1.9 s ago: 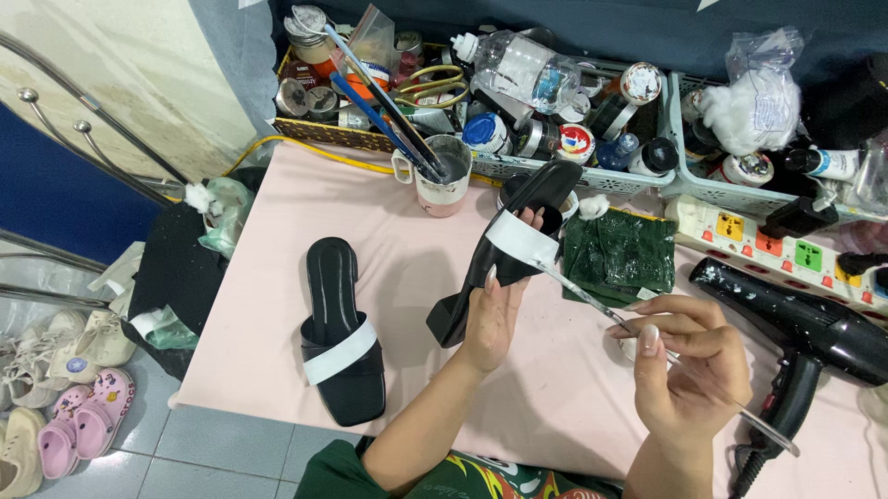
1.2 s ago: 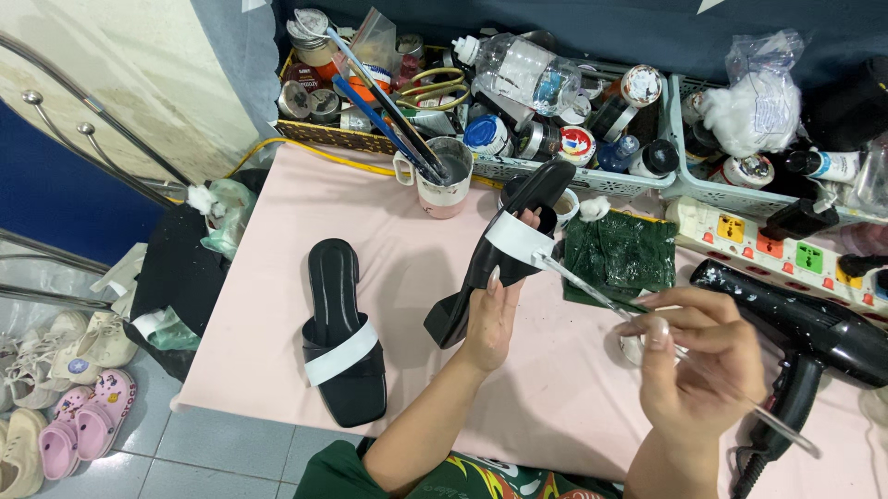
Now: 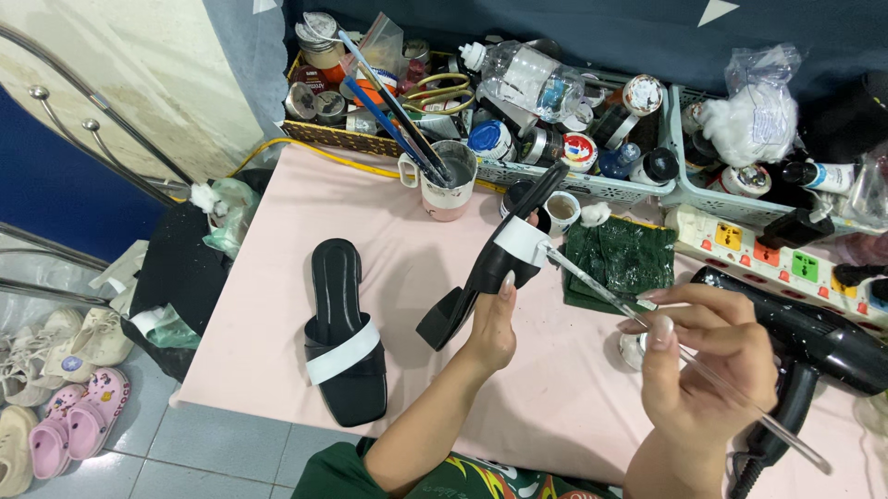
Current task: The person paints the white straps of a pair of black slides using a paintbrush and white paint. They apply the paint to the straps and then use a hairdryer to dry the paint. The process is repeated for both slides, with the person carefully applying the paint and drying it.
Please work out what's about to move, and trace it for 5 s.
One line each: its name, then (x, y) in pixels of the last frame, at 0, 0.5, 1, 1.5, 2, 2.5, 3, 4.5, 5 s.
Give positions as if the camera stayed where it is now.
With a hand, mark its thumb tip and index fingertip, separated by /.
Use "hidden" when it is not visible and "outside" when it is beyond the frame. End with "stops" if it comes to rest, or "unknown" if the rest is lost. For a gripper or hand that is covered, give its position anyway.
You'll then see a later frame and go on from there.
black slide with white strap: (499, 252) (500, 255) (499, 258) (499, 256) (505, 248) (510, 243) stops
long clear-handled paintbrush: (683, 355) (700, 364) (691, 372) (704, 366) (650, 339) (667, 338) (672, 342) (649, 354) (652, 358)
left hand: (510, 279)/(528, 236) (529, 289)/(537, 244) (531, 289)/(540, 245) (516, 288)/(529, 243) (483, 269)/(507, 215) (470, 266)/(495, 211) (462, 261)/(489, 208) (458, 255)/(490, 205) (462, 254)/(498, 205)
right hand: (656, 313)/(683, 333) (678, 321)/(706, 337) (667, 335)/(694, 353) (690, 331)/(715, 342) (629, 311)/(654, 325) (653, 312)/(672, 325) (657, 317)/(675, 328) (632, 341)/(657, 340) (628, 343)/(647, 345)

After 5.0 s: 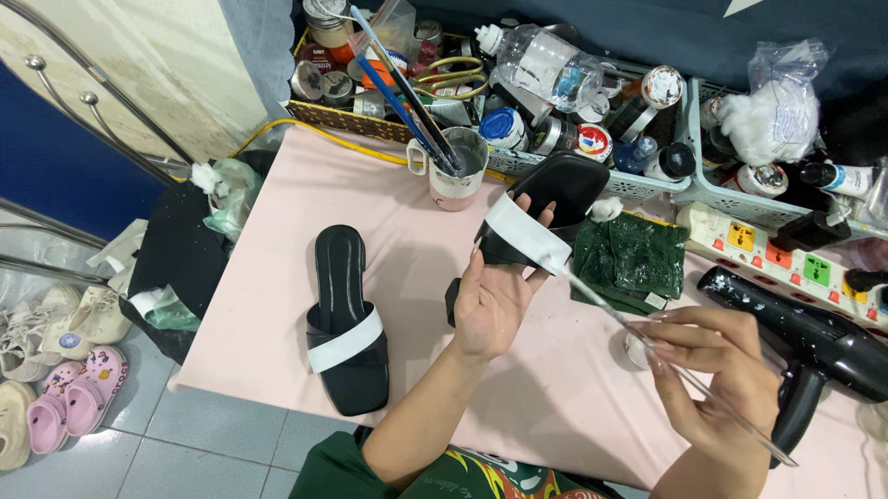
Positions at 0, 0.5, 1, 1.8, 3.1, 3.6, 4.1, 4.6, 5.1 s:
long clear-handled paintbrush: (670, 362) (674, 364) (670, 362) (649, 353) (672, 365) (705, 361) (676, 363) (669, 347) (669, 319)
right hand: (645, 345)/(666, 348) (648, 346)/(666, 349) (646, 347)/(664, 351) (625, 341)/(639, 341) (645, 353)/(657, 348) (689, 339)/(711, 354) (670, 337)/(681, 354) (660, 324)/(670, 337) (688, 304)/(675, 333)

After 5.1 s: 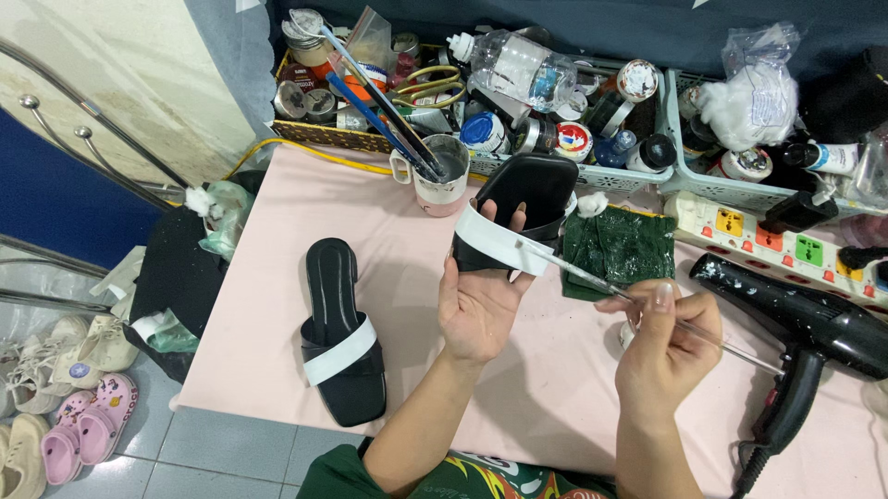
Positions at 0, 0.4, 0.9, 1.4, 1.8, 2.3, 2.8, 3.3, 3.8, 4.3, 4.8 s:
long clear-handled paintbrush: (648, 306) (654, 326) (642, 327) (641, 343) (677, 361) (633, 326) (655, 353) (613, 340) (619, 344) (632, 351) (606, 339)
right hand: (665, 290)/(655, 320) (672, 306)/(667, 328) (649, 309)/(648, 339) (650, 324)/(649, 346) (687, 349)/(698, 361) (637, 328)/(657, 327) (650, 340)/(681, 350) (605, 334)/(637, 338) (612, 337)/(643, 342) (627, 345)/(658, 350) (598, 325)/(628, 335)

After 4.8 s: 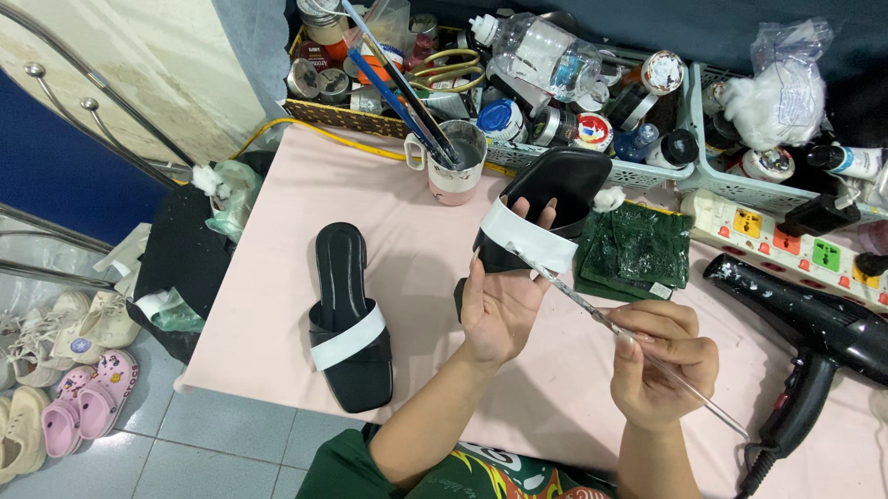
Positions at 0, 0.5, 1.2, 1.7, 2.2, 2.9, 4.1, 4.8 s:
long clear-handled paintbrush: (629, 341) (649, 352) (653, 354) (685, 368) (661, 355) (675, 371) (659, 360) (663, 357)
right hand: (621, 327)/(652, 338) (643, 336)/(671, 350) (645, 337)/(674, 350) (679, 349)/(707, 364) (654, 336)/(682, 351) (669, 350)/(697, 367) (645, 349)/(676, 359) (649, 344)/(682, 355)

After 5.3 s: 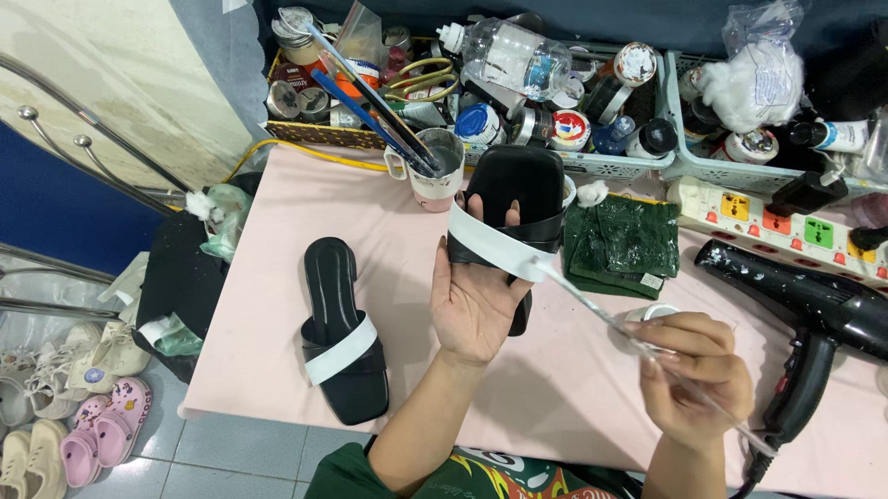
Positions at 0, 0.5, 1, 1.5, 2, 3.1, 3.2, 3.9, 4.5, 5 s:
black slide with white strap: (505, 233) (507, 234) (507, 237) (506, 237) (504, 236) (500, 238) (499, 240) (502, 226) (528, 253) (525, 266)
long clear-handled paintbrush: (655, 358) (652, 371) (645, 369) (657, 375) (659, 371) (649, 356) (668, 359) (631, 309) (602, 314) (602, 314)
black hairdryer: (817, 306) (817, 306) (817, 306) (817, 306) (817, 306) (817, 306) (817, 306) (817, 306) (829, 309) (886, 323)
left hand: (441, 244)/(465, 199) (442, 244)/(466, 198) (443, 244)/(464, 201) (442, 242)/(460, 199) (442, 241)/(462, 198) (442, 240)/(458, 198) (440, 241)/(457, 199) (411, 268)/(462, 195) (460, 278)/(510, 211) (557, 311)/(555, 250)
right hand: (639, 345)/(669, 353) (635, 356)/(664, 363) (626, 357)/(655, 364) (634, 364)/(669, 370) (643, 357)/(674, 366) (646, 343)/(669, 356) (666, 346)/(686, 358) (615, 319)/(603, 309) (780, 332)/(836, 330) (812, 390)/(841, 388)

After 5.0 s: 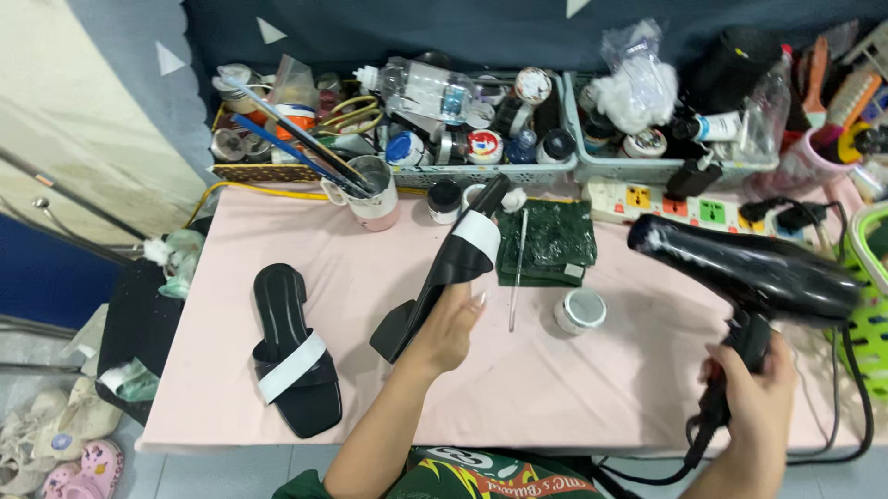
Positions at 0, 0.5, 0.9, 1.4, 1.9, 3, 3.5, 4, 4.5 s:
black slide with white strap: (447, 263) (420, 273) (409, 277) (424, 265) (436, 252) (393, 275) (395, 271) (395, 275) (401, 282)
black hairdryer: (756, 277) (699, 269) (683, 258) (678, 307) (677, 364) (509, 241) (515, 239) (523, 206) (534, 185)
left hand: (478, 299)/(473, 247) (457, 286)/(456, 274) (446, 287)/(440, 280) (438, 271)/(439, 271) (422, 264)/(437, 264) (376, 322)/(362, 285) (377, 309)/(363, 285) (377, 323)/(363, 283) (379, 335)/(363, 292)
right hand: (713, 345)/(735, 340) (667, 323)/(707, 304) (670, 307)/(705, 277) (728, 290)/(743, 251) (709, 294)/(733, 259) (545, 275)/(555, 250) (544, 275)/(560, 256) (561, 253)/(566, 214) (568, 237)/(576, 202)

